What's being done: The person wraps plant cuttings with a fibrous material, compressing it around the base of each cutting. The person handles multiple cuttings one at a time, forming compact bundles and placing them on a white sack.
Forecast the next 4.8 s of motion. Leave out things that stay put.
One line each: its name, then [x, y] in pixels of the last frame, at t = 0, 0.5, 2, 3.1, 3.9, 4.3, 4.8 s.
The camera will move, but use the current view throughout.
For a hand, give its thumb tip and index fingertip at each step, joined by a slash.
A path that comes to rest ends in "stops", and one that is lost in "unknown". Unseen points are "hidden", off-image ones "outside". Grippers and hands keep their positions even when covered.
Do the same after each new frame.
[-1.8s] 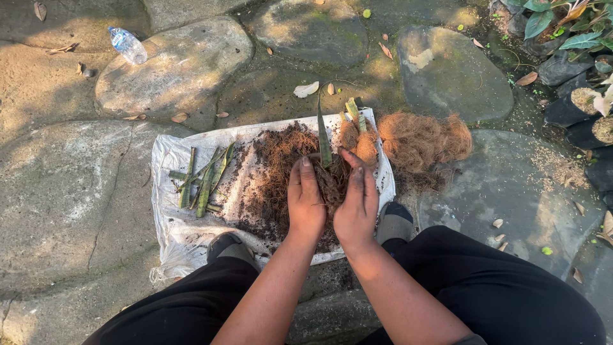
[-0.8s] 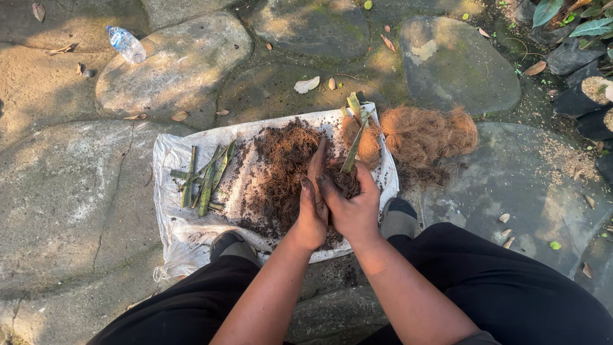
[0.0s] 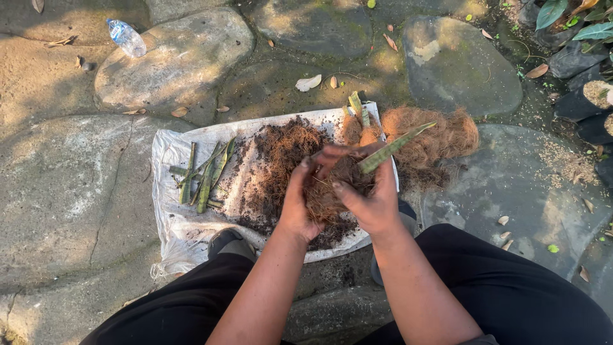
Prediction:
left hand: [301, 161]/[330, 152] [302, 169]/[326, 161] [285, 169]/[324, 147] [291, 166]/[317, 144] [304, 175]/[321, 152] [309, 167]/[338, 160] [326, 164]/[337, 164]
right hand: [339, 186]/[354, 152] [328, 182]/[333, 170] [345, 188]/[342, 177] [357, 160]/[341, 160] [347, 168]/[338, 154] [329, 172]/[330, 159] [349, 174]/[325, 158]

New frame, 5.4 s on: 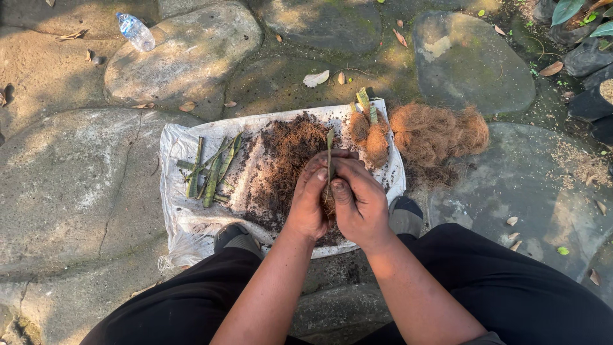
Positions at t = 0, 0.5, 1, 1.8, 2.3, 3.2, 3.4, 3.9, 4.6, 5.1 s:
green leaf cutting with a ball of soil and coconut fiber: [329, 191] [325, 193] [331, 190] [325, 188] [328, 203] [340, 193] [349, 187] [341, 199] [344, 193] [331, 183]
left hand: [323, 172]/[343, 154] [315, 163]/[336, 153] [320, 159]/[335, 149] [315, 167]/[331, 140] [316, 172]/[347, 179] [313, 170]/[335, 166] [309, 161]/[339, 155] [297, 163]/[350, 158] [291, 163]/[345, 152] [280, 153]/[322, 134]
right hand: [334, 181]/[327, 163] [329, 179]/[322, 166] [339, 171]/[325, 160] [344, 169]/[328, 161] [331, 188]/[324, 166] [343, 168]/[338, 179] [370, 148]/[364, 159] [343, 183]/[334, 182] [333, 180]/[331, 174] [331, 175]/[327, 158]

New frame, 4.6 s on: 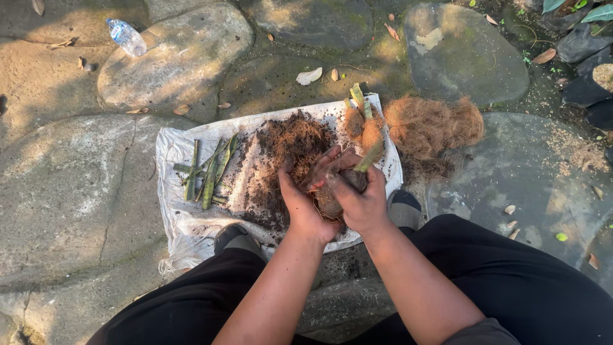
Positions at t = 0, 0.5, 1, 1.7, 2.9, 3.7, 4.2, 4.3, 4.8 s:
green leaf cutting with a ball of soil and coconut fiber: [340, 192] [327, 182] [335, 180] [341, 186] [342, 191] [344, 188] [339, 193] [340, 193] [336, 184]
left hand: [286, 164]/[339, 151] [275, 154]/[316, 134] [279, 167]/[317, 144] [297, 169]/[326, 148] [289, 168]/[329, 157] [281, 178]/[317, 157] [294, 167]/[335, 159] [294, 164]/[334, 156] [288, 161]/[325, 147]
right hand: [328, 179]/[326, 173] [326, 174]/[322, 157] [343, 159]/[336, 153] [355, 152]/[349, 152] [333, 182]/[329, 174] [328, 178]/[332, 168] [342, 186]/[330, 181] [335, 181]/[329, 177] [329, 181]/[342, 157]

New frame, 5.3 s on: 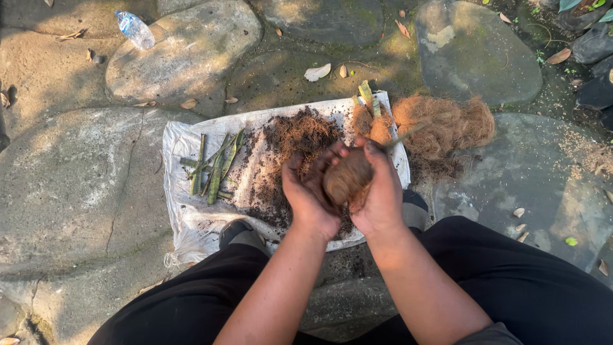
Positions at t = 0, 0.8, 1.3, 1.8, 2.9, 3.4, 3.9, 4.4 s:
green leaf cutting with a ball of soil and coconut fiber: [348, 175] [339, 169] [342, 188] [353, 183] [357, 189] [355, 186] [358, 186] [352, 181]
left hand: [290, 159]/[335, 146] [282, 151]/[322, 136] [288, 178]/[321, 162] [308, 164]/[335, 150] [348, 177]/[345, 154] [336, 180]/[346, 160] [329, 179]/[348, 157] [310, 165]/[340, 154]
right hand: [369, 150]/[358, 145] [363, 154]/[346, 145] [343, 164]/[343, 157] [344, 170]/[347, 160] [372, 183]/[356, 164] [347, 185]/[350, 151] [347, 179]/[341, 170] [350, 167]/[348, 163]

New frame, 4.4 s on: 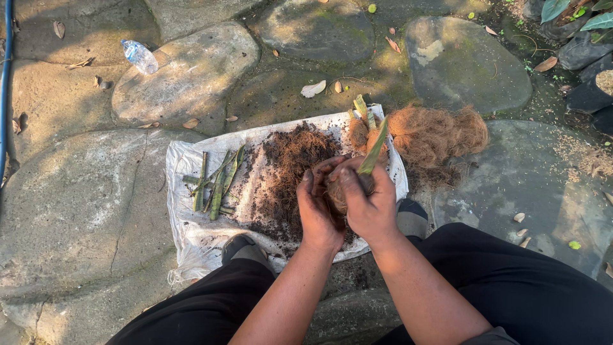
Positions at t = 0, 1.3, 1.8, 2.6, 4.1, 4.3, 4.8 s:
green leaf cutting with a ball of soil and coconut fiber: [347, 187] [343, 197] [341, 193] [346, 194] [338, 177] stops
left hand: [306, 174]/[335, 163] [299, 171]/[338, 161] [292, 167]/[333, 155] [304, 171]/[336, 161] [298, 155]/[326, 157] [295, 157]/[324, 160] [289, 162]/[328, 155]
right hand: [344, 173]/[342, 170] [346, 172]/[337, 175] [343, 183]/[339, 167] [342, 181]/[351, 173] [340, 192]/[335, 132] [353, 183]/[340, 136] [330, 204]/[337, 134]

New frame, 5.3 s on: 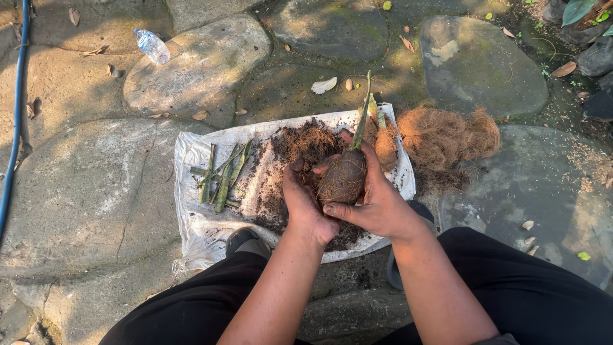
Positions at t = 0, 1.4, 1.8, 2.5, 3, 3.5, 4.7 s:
green leaf cutting with a ball of soil and coconut fiber: [344, 176] [350, 179] [337, 184] [342, 179] [354, 182] [352, 195] [357, 192]
left hand: [295, 163]/[335, 156] [301, 175]/[332, 164] [277, 162]/[322, 151] [284, 160]/[329, 144] [297, 161]/[338, 149] [305, 170]/[343, 161] [316, 161]/[352, 160]
right hand: [328, 210]/[346, 133] [352, 184]/[348, 147] [344, 180]/[338, 155] [353, 166]/[346, 156] [370, 154]/[363, 155] [351, 169]/[349, 163] [351, 176]/[353, 165]

